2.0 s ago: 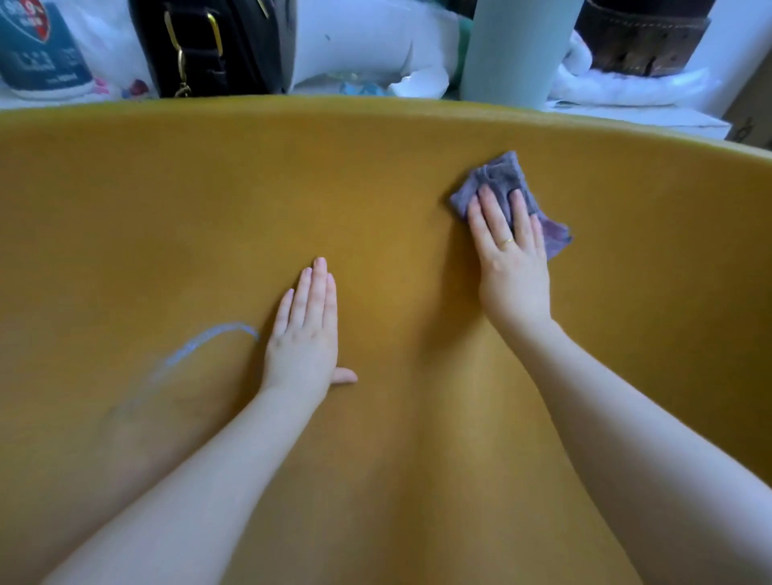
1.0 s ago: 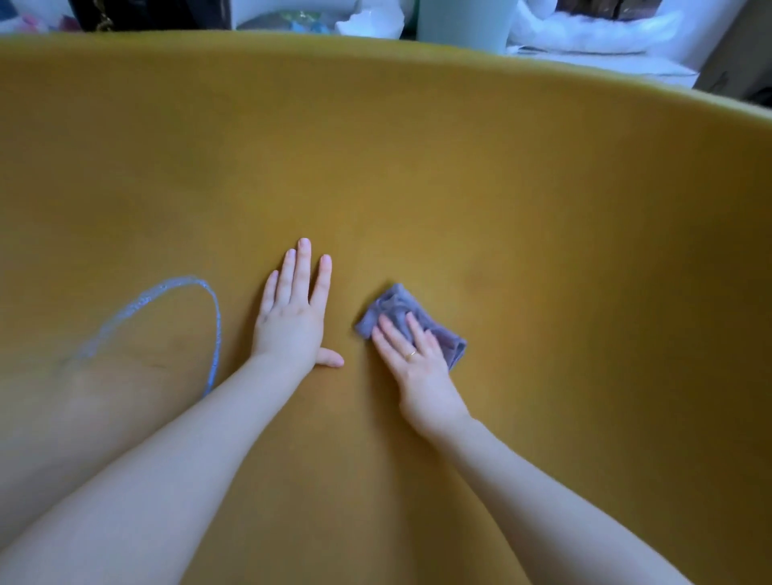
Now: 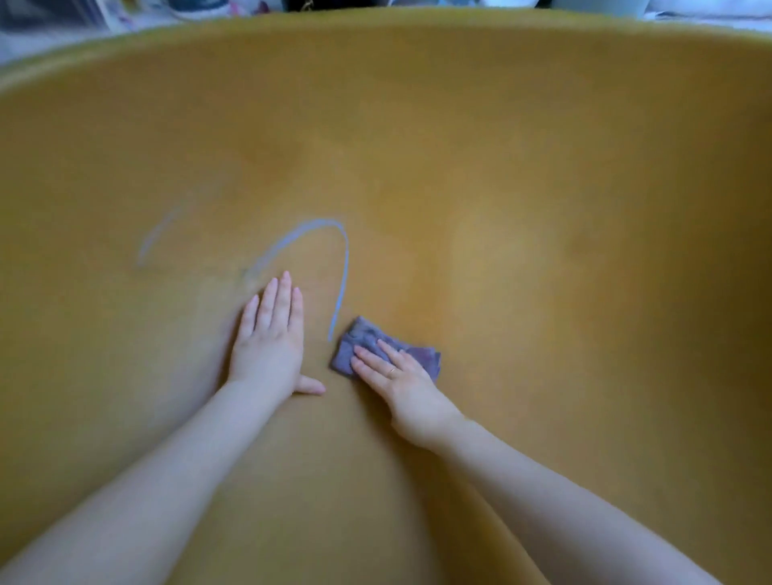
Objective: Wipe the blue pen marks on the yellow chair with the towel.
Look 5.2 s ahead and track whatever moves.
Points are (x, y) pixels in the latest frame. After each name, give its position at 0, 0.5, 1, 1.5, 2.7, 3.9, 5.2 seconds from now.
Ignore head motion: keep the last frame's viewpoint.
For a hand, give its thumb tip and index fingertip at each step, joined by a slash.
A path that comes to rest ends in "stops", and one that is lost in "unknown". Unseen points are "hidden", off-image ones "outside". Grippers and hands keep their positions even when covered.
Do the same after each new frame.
purple-gray towel: (384, 351) (320, 326) (386, 249) (355, 240) (304, 314) (265, 206) (188, 300)
left hand: (331, 383)/(292, 279) (306, 377)/(277, 291) (320, 373)/(277, 288) (286, 320)/(264, 222) (277, 323)/(255, 228) (187, 347)/(118, 225) (131, 293)/(105, 208)
right hand: (387, 386)/(352, 347) (296, 375)/(290, 316) (375, 295)/(360, 245) (357, 272)/(334, 238) (307, 366)/(271, 314) (281, 252)/(243, 191) (213, 343)/(165, 308)

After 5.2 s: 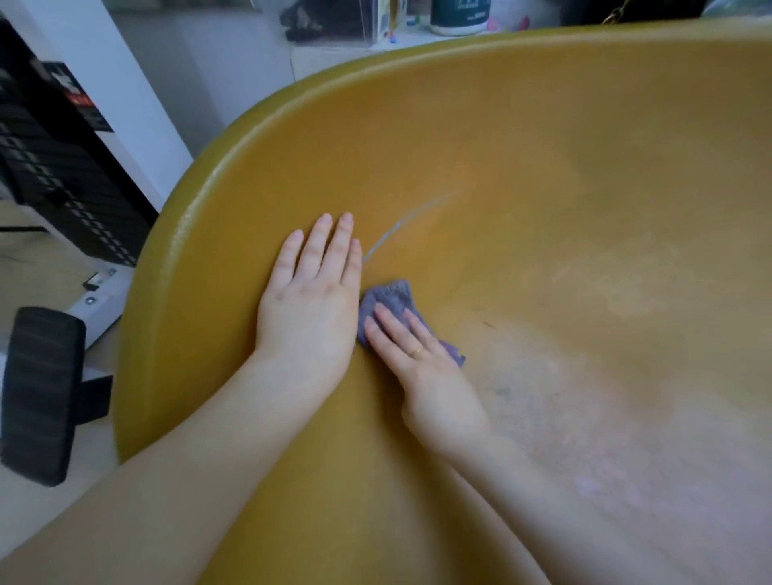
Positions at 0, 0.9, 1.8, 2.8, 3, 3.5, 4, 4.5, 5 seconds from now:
purple-gray towel: (398, 317) (383, 301) (369, 215) (418, 47) (362, 109) (516, 72) (466, 98) (397, 277) (446, 252)
left hand: (355, 299)/(359, 212) (349, 290)/(332, 181) (328, 233)/(359, 122) (299, 196)/(295, 103) (293, 174)/(292, 96) (294, 191)/(292, 93) (317, 182)/(326, 103) (322, 188)/(332, 114) (313, 256)/(348, 199)
right hand: (419, 371)/(369, 318) (398, 359)/(343, 295) (330, 254)/(335, 202) (376, 87)/(409, 33) (313, 159)/(346, 105) (474, 120)/(502, 59) (456, 160)/(450, 93) (402, 327)/(365, 273) (468, 298)/(423, 252)

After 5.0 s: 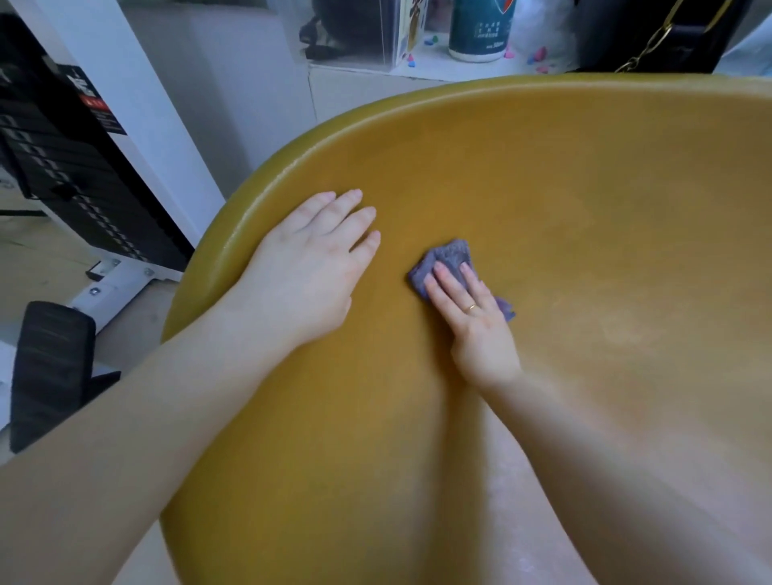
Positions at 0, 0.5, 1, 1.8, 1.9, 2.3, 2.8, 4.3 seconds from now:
purple-gray towel: (454, 276) (363, 396) (419, 336) (384, 375) (391, 370) (554, 216) (450, 397) (691, 401)
left hand: (329, 285)/(364, 229) (337, 419)/(348, 286) (323, 423)/(342, 277) (338, 409)/(357, 264) (356, 397)/(373, 257) (378, 362)/(403, 235) (393, 368)/(413, 243) (501, 351)/(504, 334)
right hand: (472, 323)/(431, 275) (388, 449)/(328, 405) (417, 385)/(388, 329) (397, 428)/(346, 377) (405, 416)/(356, 376) (549, 264)/(523, 211) (479, 444)/(424, 400) (671, 370)/(676, 373)

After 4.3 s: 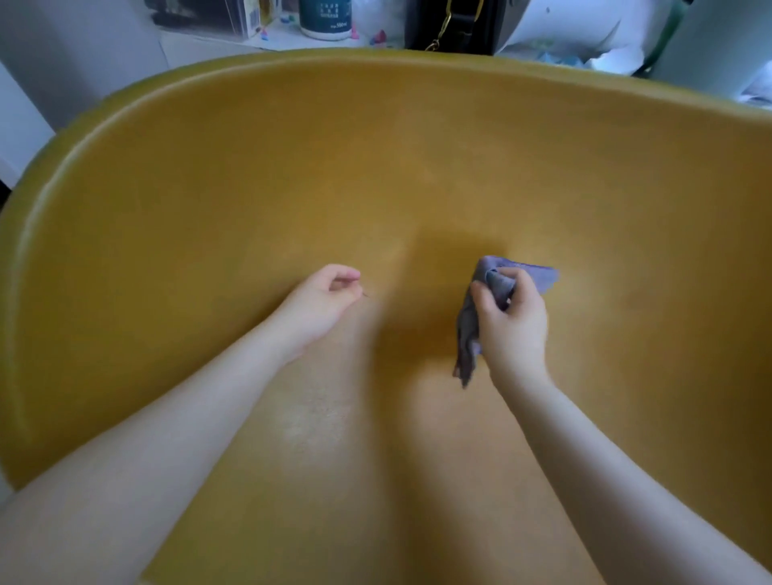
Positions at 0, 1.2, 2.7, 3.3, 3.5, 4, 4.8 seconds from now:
purple-gray towel: (492, 302) (368, 255) (341, 255) (377, 238) (249, 225) (321, 154) (301, 212)
left hand: (361, 288)/(365, 275) (319, 312)/(315, 200) (282, 353)/(251, 222) (236, 384)/(196, 251) (207, 403)/(152, 260) (159, 228)/(163, 179) (165, 303)/(141, 240)
right hand: (479, 282)/(480, 282) (342, 264)/(336, 228) (308, 263)/(303, 227) (343, 228)/(354, 192) (207, 225)/(207, 172) (277, 156)/(301, 105) (261, 212)/(269, 171)

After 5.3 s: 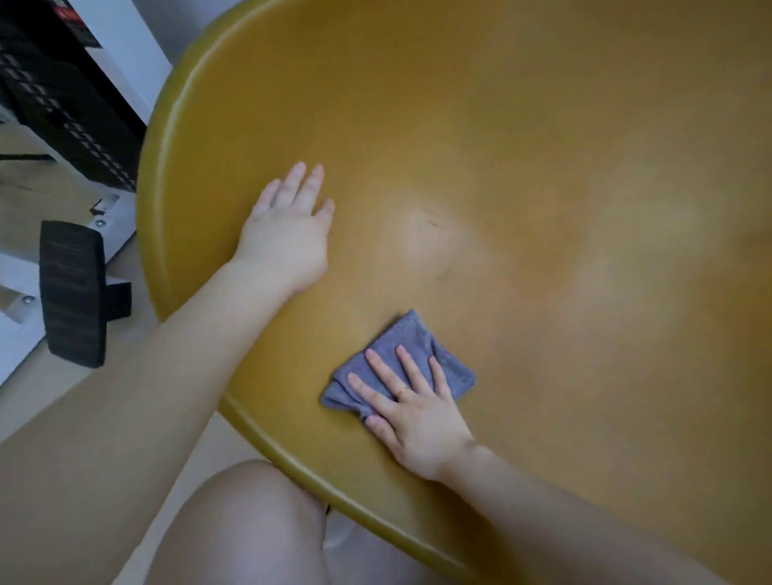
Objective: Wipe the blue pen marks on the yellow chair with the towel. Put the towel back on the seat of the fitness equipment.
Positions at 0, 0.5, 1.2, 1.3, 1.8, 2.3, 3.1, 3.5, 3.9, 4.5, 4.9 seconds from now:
purple-gray towel: (398, 370) (434, 232) (475, 387) (543, 391) (545, 425) (732, 517) outside (650, 318) outside outside outside
left hand: (315, 224)/(328, 184) (383, 286)/(370, 208) (399, 311)/(418, 262) (437, 368)/(435, 305) (447, 440)/(440, 347) (533, 477)/(537, 376) (582, 438)/(596, 357) (585, 317)/(618, 211) (585, 329)/(600, 215) (756, 390)/(759, 306) (712, 452)/(707, 376)
right hand: (365, 404)/(355, 380) (407, 243)/(399, 208) (446, 423)/(425, 392) (512, 417)/(494, 380) (500, 444)/(484, 404) (662, 511)/(663, 462) (719, 499)/(756, 460) (604, 324)/(599, 295) (761, 238)/(726, 202) outside outside

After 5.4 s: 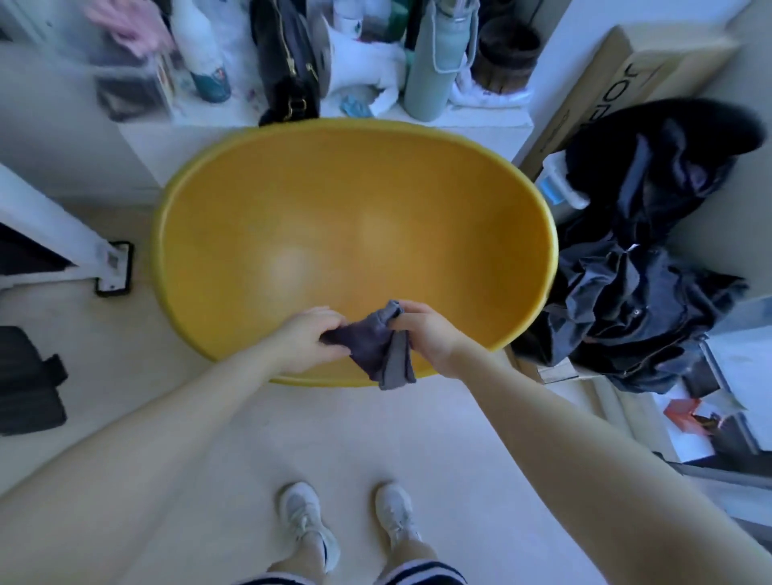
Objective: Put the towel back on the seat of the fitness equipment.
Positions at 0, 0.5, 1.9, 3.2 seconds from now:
purple-gray towel: (376, 344) (334, 532) hidden hidden
left hand: (353, 351)/(343, 341) (284, 563)/outside unknown
right hand: (388, 329)/(382, 328) (336, 452)/(338, 477) unknown

